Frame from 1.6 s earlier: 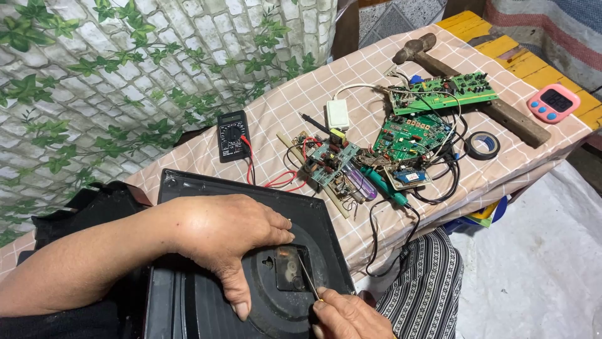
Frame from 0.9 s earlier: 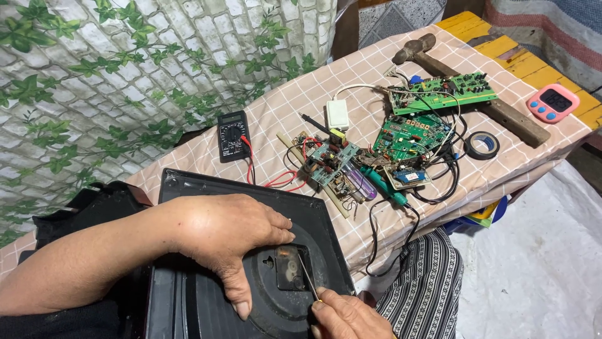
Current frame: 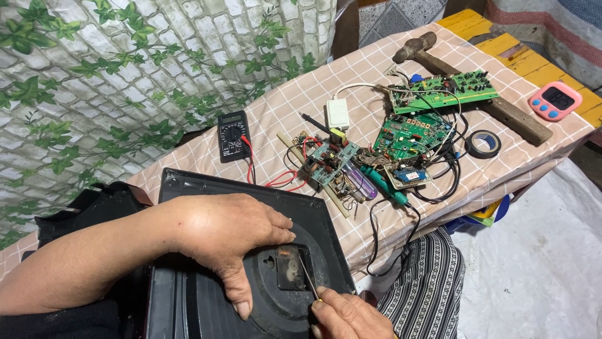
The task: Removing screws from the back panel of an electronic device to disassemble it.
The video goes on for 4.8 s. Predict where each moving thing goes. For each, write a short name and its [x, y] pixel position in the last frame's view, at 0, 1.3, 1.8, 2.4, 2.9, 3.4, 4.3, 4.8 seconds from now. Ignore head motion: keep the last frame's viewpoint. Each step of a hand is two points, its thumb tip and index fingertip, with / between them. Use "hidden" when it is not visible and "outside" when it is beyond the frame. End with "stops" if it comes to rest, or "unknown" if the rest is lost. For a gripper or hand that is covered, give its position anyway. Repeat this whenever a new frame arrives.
black plastic clock back panel: [263, 278] [267, 279] [272, 279] [273, 281] stops
yellow and red handled screwdriver: [318, 299] [324, 302] [328, 302] [326, 301] [325, 302] [332, 298] [337, 306] [338, 305]
left hand: [240, 315]/[294, 236] [245, 317]/[296, 240] [251, 320]/[299, 242] [251, 320]/[298, 241] [251, 321]/[299, 242] [255, 322]/[298, 244] [259, 325]/[288, 251] [261, 324]/[290, 252]
right hand: [311, 316]/[316, 304] [318, 315]/[321, 305] [322, 318]/[324, 306] [323, 316]/[324, 304] [321, 321]/[322, 303] [329, 311]/[332, 299] [340, 313]/[346, 299] [340, 309]/[339, 307]

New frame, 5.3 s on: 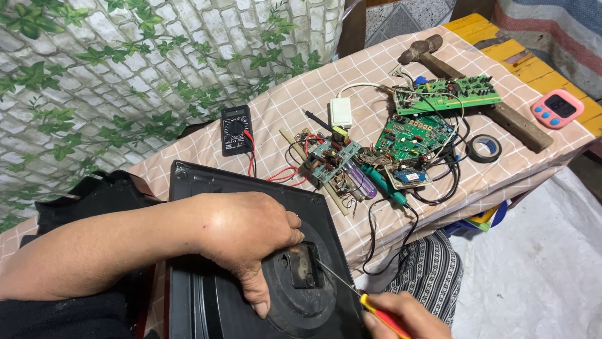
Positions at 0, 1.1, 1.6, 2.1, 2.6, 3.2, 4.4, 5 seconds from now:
black plastic clock back panel: [273, 275] [277, 281] [304, 272] [334, 261] [327, 202] [344, 213] [321, 217] [323, 217]
yellow and red handled screwdriver: [365, 300] [366, 288] [407, 302] [465, 323] [424, 271] [470, 296] hidden [425, 296]
left hand: [257, 317]/[286, 249] [290, 316]/[305, 250] outside/[317, 276] [102, 196]/[183, 101] [301, 321]/[325, 297] [267, 239]/[283, 238] [249, 207]/[272, 205] [262, 201]/[258, 196]
right hand: [362, 315]/[362, 304] [350, 290]/[336, 278] unknown

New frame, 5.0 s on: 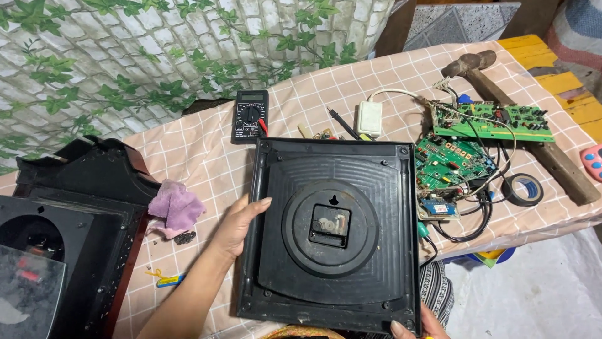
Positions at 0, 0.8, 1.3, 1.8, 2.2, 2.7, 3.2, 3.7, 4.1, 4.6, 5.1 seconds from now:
yellow and red handled screwdriver: [427, 337] [418, 336] hidden hidden hidden [442, 334] [358, 277] [344, 263] [334, 269] [324, 262] [322, 263]
left hand: [268, 203]/[263, 194] [303, 232]/[292, 175] [300, 236]/[302, 176] [297, 236]/[304, 187] stops
right hand: [394, 318]/[400, 291] [390, 321]/[402, 290] [389, 324]/[397, 298] [381, 330]/[388, 302] unknown

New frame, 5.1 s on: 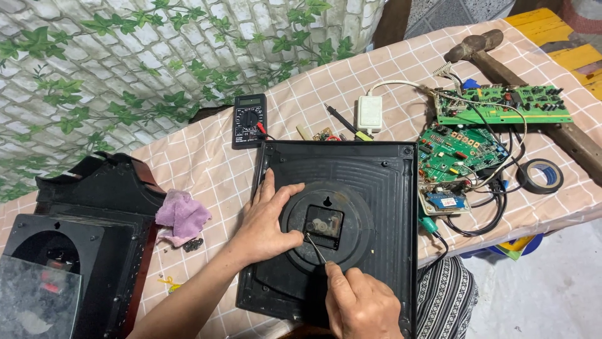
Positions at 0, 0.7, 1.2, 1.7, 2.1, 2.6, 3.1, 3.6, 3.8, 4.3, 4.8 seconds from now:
yellow and red handled screwdriver: [326, 265] [342, 263] [346, 261] [343, 273] [339, 273] [330, 268] [333, 266] [341, 261] [340, 261] [340, 263] [344, 252]
right hand: [335, 277]/[330, 263] [342, 265]/[337, 259] [346, 264]/[340, 258] [345, 277]/[341, 268] [341, 275]/[337, 271] [334, 275]/[333, 265] [337, 269]/[336, 263] [344, 265]/[338, 258] [342, 268]/[337, 260] [342, 268]/[336, 260] [348, 253]/[342, 252]

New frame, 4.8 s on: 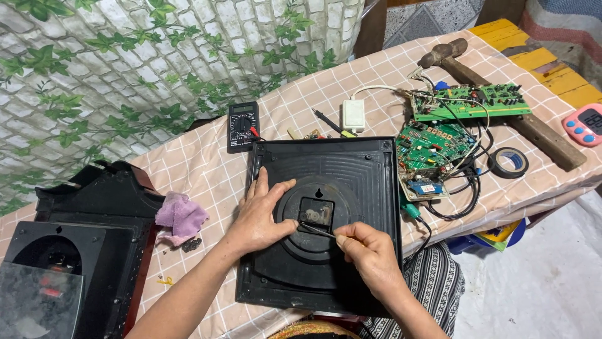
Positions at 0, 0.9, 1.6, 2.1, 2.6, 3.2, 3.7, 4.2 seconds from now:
yellow and red handled screwdriver: [336, 237] [338, 243] [338, 240] [338, 243] [334, 248] [324, 248] [321, 249] [325, 248]
right hand: [339, 238]/[334, 238] [334, 246]/[346, 248] [334, 240]/[348, 250] [334, 244]/[346, 252] [332, 246]/[342, 256] [327, 249]/[337, 264] [325, 249]/[334, 268] [327, 248]/[337, 261]

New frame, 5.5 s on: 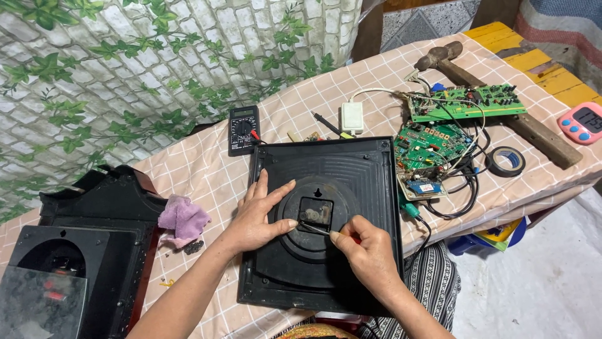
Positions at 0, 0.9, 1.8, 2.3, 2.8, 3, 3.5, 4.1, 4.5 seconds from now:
yellow and red handled screwdriver: [333, 235] [338, 239] [341, 245] [345, 246] [343, 248] [342, 247] stops
left hand: [296, 223]/[294, 183] [297, 223]/[292, 183] [252, 198]/[275, 201] [248, 193]/[258, 195] [243, 203]/[262, 202] [244, 203]/[271, 200] [242, 199]/[271, 196] stops
right hand: [333, 235]/[349, 247] [334, 240]/[347, 250] [343, 243]/[357, 255] [346, 243]/[360, 256] [347, 244]/[357, 258] [345, 244]/[355, 258] [339, 252]/[343, 251] [339, 252]/[340, 251] [341, 255]/[344, 256]

